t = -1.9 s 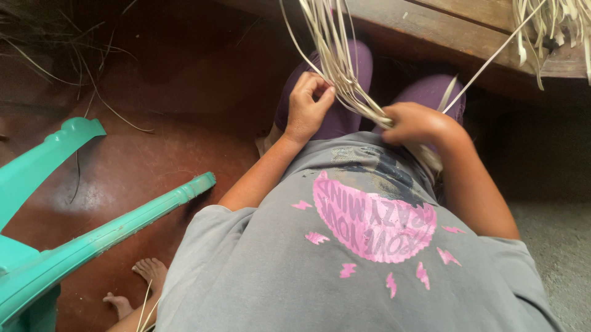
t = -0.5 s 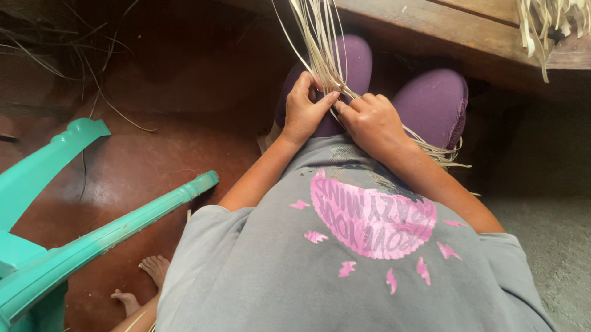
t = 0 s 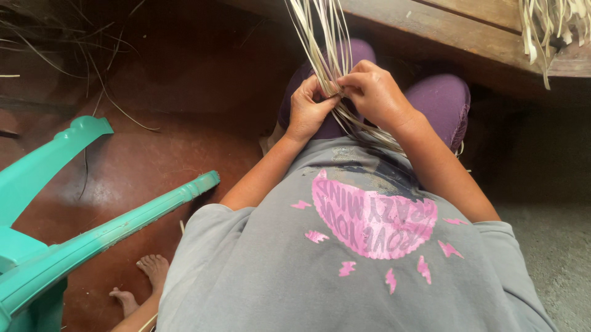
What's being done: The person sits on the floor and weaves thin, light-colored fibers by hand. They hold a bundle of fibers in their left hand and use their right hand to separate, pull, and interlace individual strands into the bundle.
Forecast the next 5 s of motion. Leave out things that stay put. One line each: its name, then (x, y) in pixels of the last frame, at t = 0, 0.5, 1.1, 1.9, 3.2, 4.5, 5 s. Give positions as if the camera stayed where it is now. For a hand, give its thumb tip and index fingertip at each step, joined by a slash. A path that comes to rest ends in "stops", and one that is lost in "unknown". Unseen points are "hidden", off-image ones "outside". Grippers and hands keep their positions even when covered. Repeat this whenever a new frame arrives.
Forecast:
left hand: (341, 97)/(335, 91) (339, 100)/(335, 85) (341, 94)/(333, 82) (331, 94)/(330, 91) (230, 59)/(235, 62) (306, 77)/(304, 80) (314, 79)/(317, 78)

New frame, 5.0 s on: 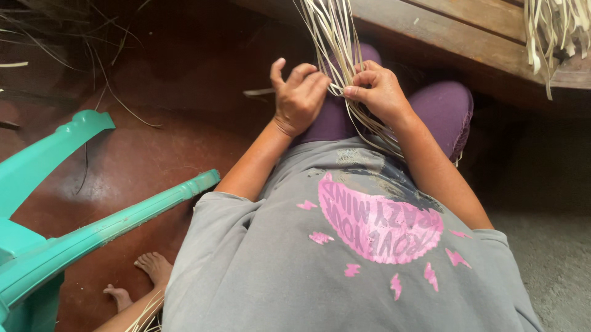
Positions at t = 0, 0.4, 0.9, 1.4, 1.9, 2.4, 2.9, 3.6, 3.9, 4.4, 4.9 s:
bundle of thin pale fibers: (344, 89) (343, 91) (342, 93) (350, 97) (347, 101) (348, 105) (351, 104) (352, 105) (352, 104) (351, 94) (352, 92)
left hand: (323, 80)/(325, 80) (85, 55)/(93, 46) (334, 95)/(331, 86) (339, 103)/(340, 96) (339, 105)/(337, 103) (340, 108)/(342, 103) (346, 108)/(344, 106) (337, 99)/(339, 106) (340, 100)/(343, 107) (340, 98)/(338, 101) (341, 93)/(343, 92)
right hand: (344, 93)/(352, 92) (340, 97)/(345, 94) (342, 99)/(348, 96) (377, 85)/(370, 76) (357, 103)/(354, 76) (355, 109)/(354, 86) (358, 108)/(355, 83) (358, 113)/(358, 104) (356, 113)/(356, 105) (377, 82)/(376, 72) (350, 105)/(373, 79)

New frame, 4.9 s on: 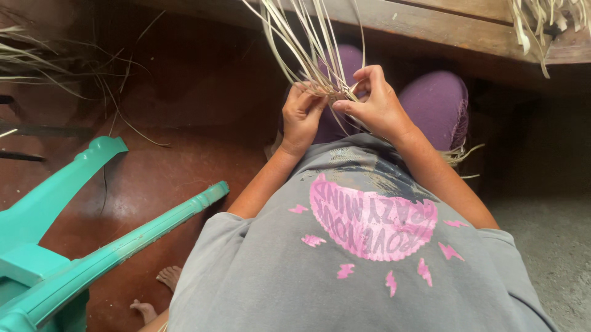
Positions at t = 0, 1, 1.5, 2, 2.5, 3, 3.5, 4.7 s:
bundle of thin pale fibers: (337, 93) (339, 91) (347, 89) (348, 92) (344, 94) (346, 88) (346, 88) (370, 66)
left hand: (326, 96)/(327, 94) (334, 95)/(327, 101) (341, 97)/(326, 82) (352, 41)/(336, 27) (351, 35)/(335, 22) outside/(331, 15) (299, 4)/(313, 24) (318, 76)/(312, 72)
right hand: (336, 106)/(357, 78) (364, 34)/(368, 33) (360, 102)/(364, 98) (342, 117)/(372, 104) (343, 117)/(367, 105) (354, 104)/(367, 101) (362, 102)/(372, 105) (384, 99)/(391, 103)

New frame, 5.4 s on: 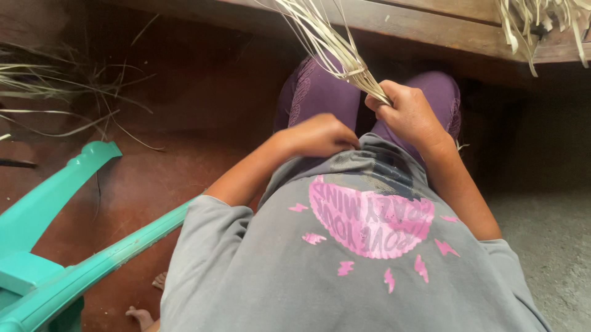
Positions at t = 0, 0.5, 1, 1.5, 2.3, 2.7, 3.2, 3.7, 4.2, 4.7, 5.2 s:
bundle of thin pale fibers: (356, 72) (335, 96) (328, 98) (330, 100) (332, 99) (333, 96) (333, 98) (334, 100) (335, 100) (337, 99) (332, 96)
left hand: (352, 138)/(354, 131) (330, 104)/(324, 98) (326, 106)/(324, 104) (322, 106)/(322, 104) (233, 58)/(236, 60) (324, 96)/(322, 94) (327, 103)/(324, 101) (306, 89)/(309, 90) (320, 96)/(324, 103) (335, 105)/(331, 106) (330, 101)/(328, 102)
right hand: (374, 106)/(378, 107) (360, 120)/(365, 118) (336, 102)/(332, 75) (337, 104)/(332, 84) (335, 106)/(337, 104) (335, 105)/(335, 97) (334, 107)/(336, 95) (337, 109)/(339, 100) (336, 110)/(337, 100) (339, 109)/(342, 93) (330, 99)/(333, 95)

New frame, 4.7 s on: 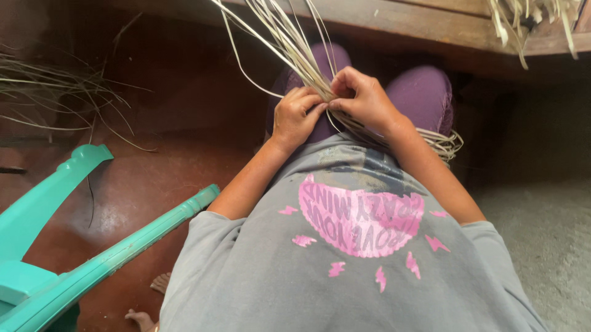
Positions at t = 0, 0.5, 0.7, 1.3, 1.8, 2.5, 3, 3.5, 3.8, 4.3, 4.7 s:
bundle of thin pale fibers: (328, 97) (322, 94) (323, 94) (329, 98) (334, 100) (324, 94) (325, 97) (335, 97) stops
right hand: (330, 107)/(333, 90) (322, 98)/(323, 93) (324, 90)/(327, 87) (330, 121)/(335, 118) (343, 111)/(347, 100) (325, 100)/(324, 94) (321, 95)/(335, 94) (343, 118)/(346, 110) (335, 126)/(337, 119) (344, 114)/(350, 109) (337, 114)/(338, 121)

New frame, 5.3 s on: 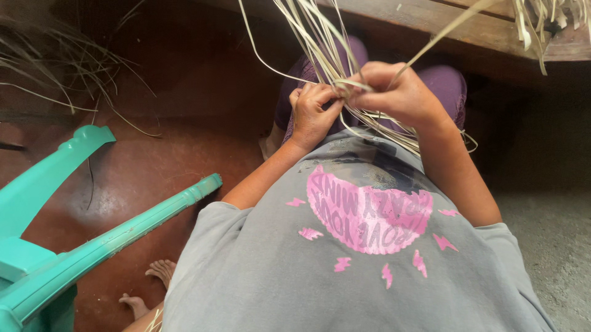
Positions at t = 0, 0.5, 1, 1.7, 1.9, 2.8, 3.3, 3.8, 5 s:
right hand: (349, 99)/(352, 94) (354, 113)/(363, 107) (344, 133)/(349, 127) (352, 110)/(361, 112) (352, 113)/(357, 109) (343, 87)/(347, 77) (357, 118)/(361, 112) (360, 111)/(364, 105) (347, 108)/(350, 107)

